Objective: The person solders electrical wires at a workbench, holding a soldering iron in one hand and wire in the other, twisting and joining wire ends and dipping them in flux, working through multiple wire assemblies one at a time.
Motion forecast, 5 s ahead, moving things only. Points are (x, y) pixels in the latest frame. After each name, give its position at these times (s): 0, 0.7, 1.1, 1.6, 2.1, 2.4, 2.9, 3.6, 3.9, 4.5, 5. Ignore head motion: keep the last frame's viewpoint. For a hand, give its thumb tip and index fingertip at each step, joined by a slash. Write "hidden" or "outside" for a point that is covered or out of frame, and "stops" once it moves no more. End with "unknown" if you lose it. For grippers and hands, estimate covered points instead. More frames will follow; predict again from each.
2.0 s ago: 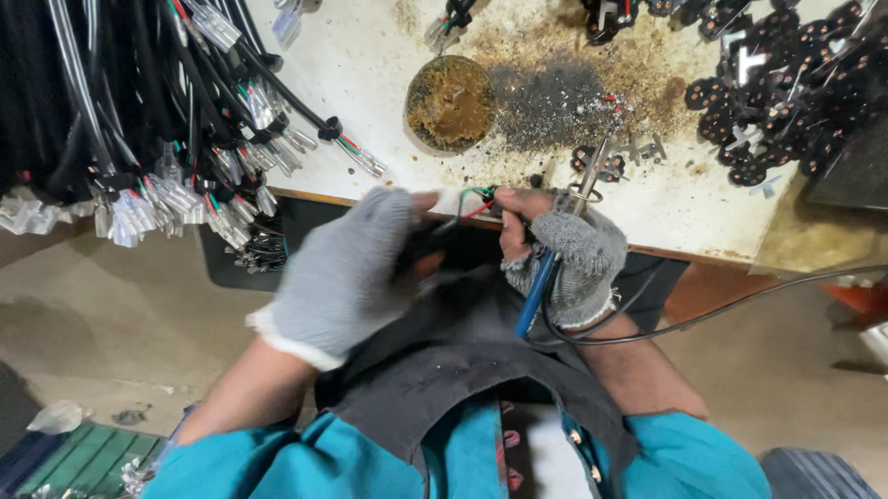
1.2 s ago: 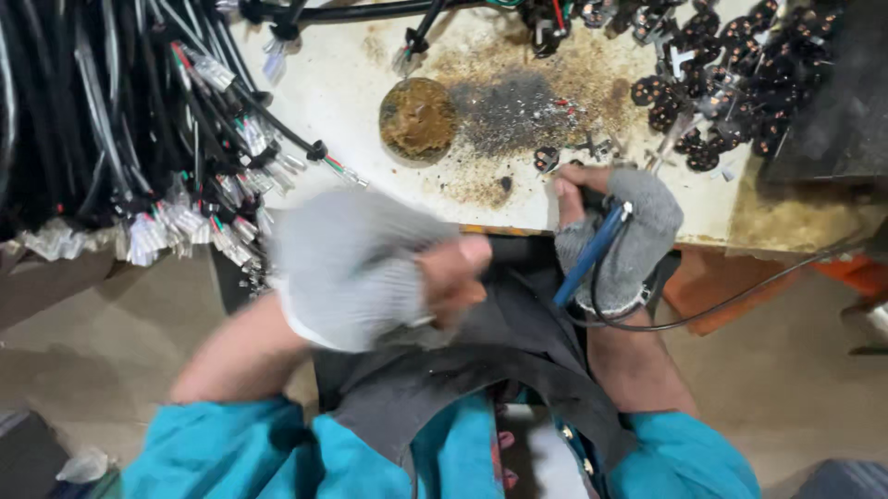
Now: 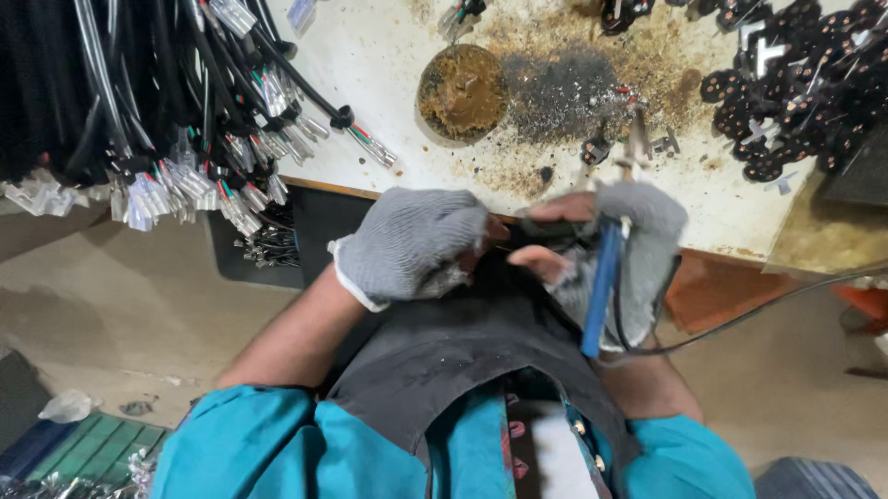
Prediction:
blue-handled soldering iron: (613, 230) (582, 270) (558, 265) (556, 267) (555, 269) (554, 268) (554, 269) (554, 274) (554, 272) (598, 269) (618, 248)
round black contact disc: (497, 233) (496, 212) (496, 199) (501, 203) (505, 206) (509, 208) (503, 187) (503, 185) (507, 184) (511, 187) (487, 205)
left hand: (472, 257)/(487, 237) (474, 230)/(497, 203) (486, 211)/(495, 185) (491, 207)/(501, 187) (480, 226)/(506, 190) (482, 229)/(515, 193) (481, 209)/(503, 178) (496, 192)/(501, 172) (500, 192)/(501, 179) (503, 199)/(496, 188) (468, 215)/(476, 186)
right hand: (515, 244)/(550, 216) (539, 258)/(565, 256) (525, 270)/(575, 277) (521, 274)/(580, 279) (521, 280)/(580, 282) (525, 287)/(586, 288) (522, 279)/(590, 282) (522, 275)/(571, 274) (525, 275)/(588, 285) (567, 272)/(570, 252) (568, 215)/(571, 227)

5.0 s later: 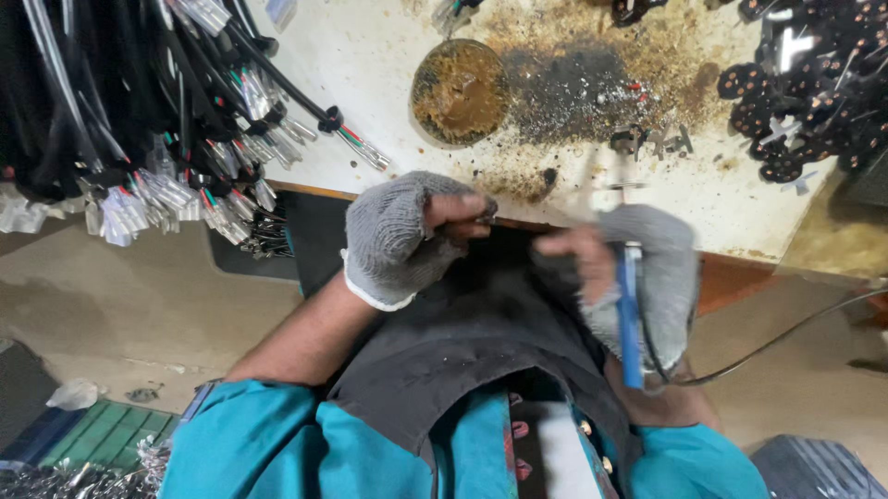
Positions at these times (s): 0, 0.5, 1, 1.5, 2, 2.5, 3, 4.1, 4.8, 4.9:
blue-handled soldering iron: (626, 261) (627, 233) (582, 222) (643, 252) (675, 258) (642, 258) (664, 250) (665, 252) (642, 258) (641, 258)
black cable with colored wires: (289, 86) (289, 86) (290, 80) (439, 299) (478, 277) (490, 256) (490, 222) (486, 244) (497, 240) (496, 242)
round black contact disc: (487, 212) (518, 185) stops
left hand: (466, 224)/(474, 197) (496, 222)/(500, 213) (291, 88)/(261, 80) (421, 358)/(378, 351) (412, 311)/(424, 256) (499, 273)/(497, 255) (508, 236)/(501, 231) (517, 260)/(516, 244) (490, 268)/(503, 231) (498, 262)/(509, 234)
right hand: (573, 226)/(576, 236) (550, 183)/(575, 193) (507, 192)/(544, 197) (531, 249)/(555, 227) (575, 278)/(577, 242) (558, 255)/(556, 241) (563, 233)/(580, 231) (558, 259)/(570, 246) (546, 262)/(556, 250) (547, 259)/(557, 246)

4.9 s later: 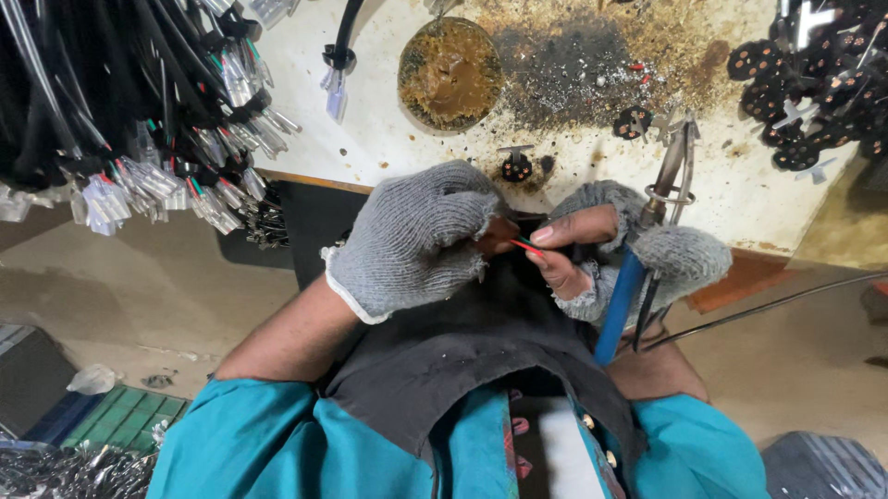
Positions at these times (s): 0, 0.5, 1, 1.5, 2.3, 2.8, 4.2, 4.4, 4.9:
blue-handled soldering iron: (641, 249) (641, 244) (642, 240) (599, 220) (595, 238) (577, 258) (550, 271) (551, 270) (562, 269)
black cable with colored wires: (493, 233) (475, 227) (474, 237) (329, 136) (435, 207) (454, 196) (470, 193) stops
left hand: (489, 253)/(499, 223) (514, 245)/(517, 216) (511, 252)/(496, 234) (386, 131)/(361, 129) (477, 218)/(468, 198) (487, 216)/(473, 161) (498, 211)/(475, 176) stops
right hand: (542, 250)/(553, 237) (522, 258)/(526, 228) (542, 247)/(557, 234) (531, 191)/(552, 190) (502, 214)/(547, 199) (532, 264)/(547, 235) (525, 255)/(545, 277) (527, 253)/(547, 278) (529, 262)/(540, 241)

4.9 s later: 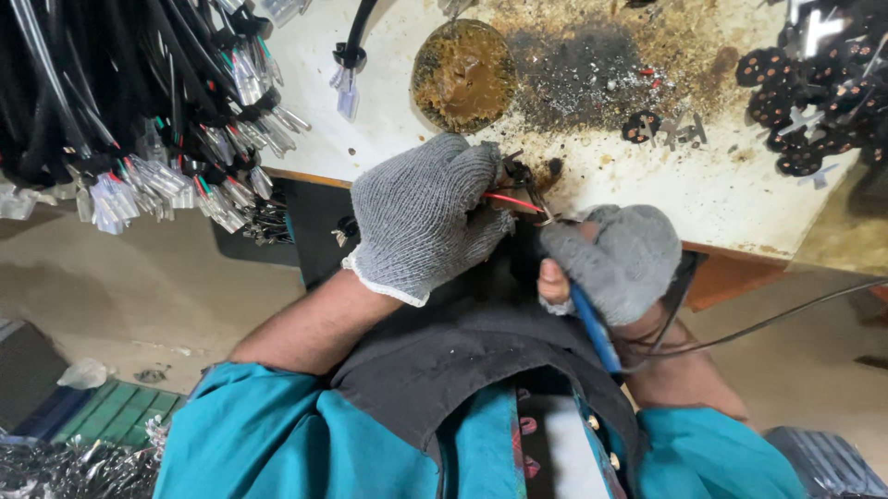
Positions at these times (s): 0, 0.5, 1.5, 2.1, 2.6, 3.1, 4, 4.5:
blue-handled soldering iron: (569, 270) (560, 273) (618, 191) (637, 225) (648, 233) (640, 226) (636, 246) (631, 243)
black cable with colored wires: (480, 197) (479, 197) (480, 197) (482, 202) (493, 217) (501, 241) (353, 136) (358, 134)
round black contact disc: (516, 173) (516, 173) (514, 176) (498, 189) (513, 172) (509, 175) (372, 43) (374, 44)
left hand: (507, 210)/(485, 184) (510, 210)/(485, 184) (505, 213)/(488, 177) (490, 213)/(483, 163) (491, 234)/(495, 182) (492, 266)/(496, 224) (411, 128)/(392, 133) (411, 121)/(396, 127)
right hand: (537, 263)/(547, 243) (537, 244)/(554, 274) (540, 184)/(607, 159) (528, 193)/(547, 197) (537, 228)/(560, 224) (539, 235)/(561, 230) (539, 217)/(558, 202) (545, 221)/(553, 201)

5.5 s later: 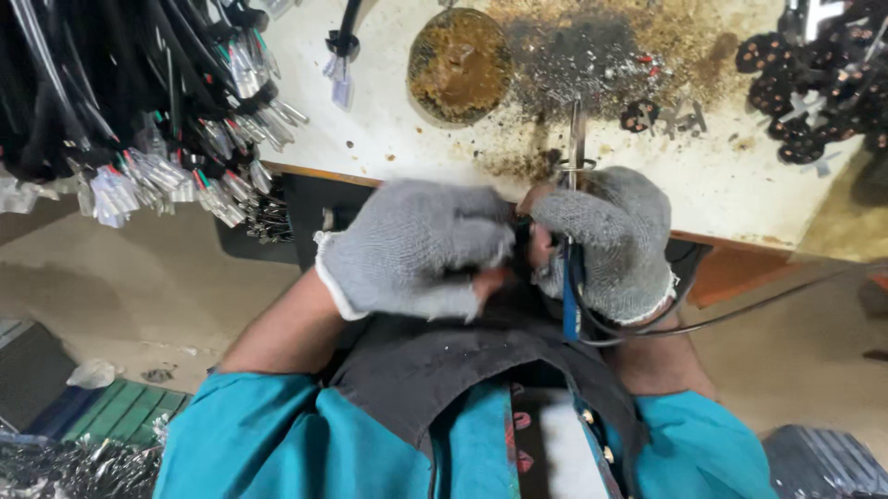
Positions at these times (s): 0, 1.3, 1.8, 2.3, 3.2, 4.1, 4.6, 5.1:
blue-handled soldering iron: (573, 236) (581, 251) (556, 260) (556, 261) (558, 265) (759, 202) (634, 181) (601, 224)
black cable with colored wires: (493, 247) (485, 179) (486, 173) (484, 176) (488, 178) (487, 182) (489, 183) (490, 189)
round black contact disc: (638, 116) (638, 116) (638, 116) (638, 116) (638, 116) (638, 116) (594, 129) (579, 146)
left hand: (492, 294)/(480, 263) (494, 191)/(478, 178) (495, 191)/(473, 177) (494, 193)/(478, 174) (489, 194)/(479, 173) (490, 195)/(480, 180) (492, 197)/(477, 193) (492, 193)/(480, 190)
right hand: (538, 227)/(540, 213) (540, 266)/(562, 211) (530, 256)/(554, 269) (532, 269)/(533, 262) (527, 270)/(532, 255) (662, 165)/(718, 169) (602, 143)/(613, 134) (571, 179)/(578, 181)

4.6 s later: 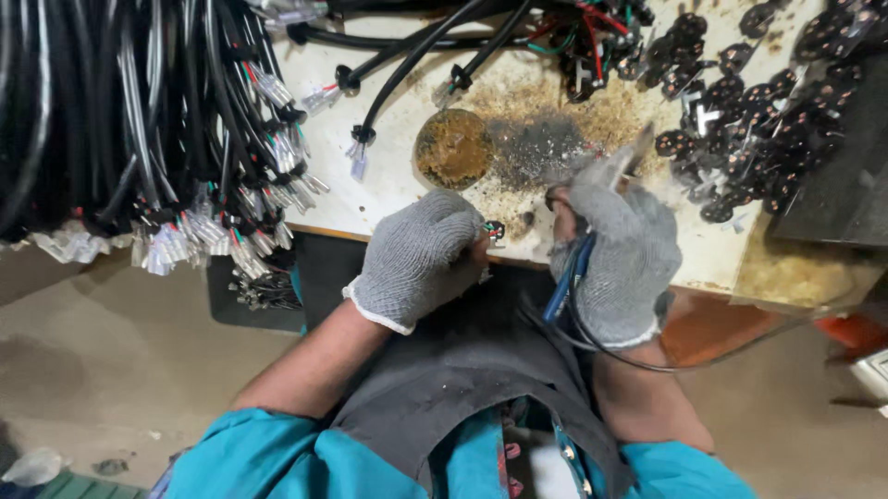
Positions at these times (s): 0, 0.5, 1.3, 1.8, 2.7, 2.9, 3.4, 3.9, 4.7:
blue-handled soldering iron: (590, 233) (568, 265) (556, 271) (625, 277) (560, 256) (562, 256) (565, 262) (570, 266) (593, 267)
round black contact disc: (558, 197) (547, 209) (553, 213) (553, 213) (503, 228) (506, 228) (508, 229) (523, 227) (523, 212)
left hand: (481, 247)/(470, 242) (481, 243)/(472, 240) (483, 260)/(473, 234) (482, 246)/(474, 228) (478, 263)/(472, 226) (479, 260)/(473, 226) (478, 259)/(476, 225) (481, 251)/(476, 226) (483, 261)/(475, 242)
right hand: (563, 205)/(571, 198) (542, 232)/(547, 232) (513, 249)/(513, 233) (569, 249)/(586, 245) (512, 226)/(543, 242) (516, 231)/(542, 253) (520, 234)/(539, 258) (536, 237)/(529, 232) (505, 295)/(552, 261)

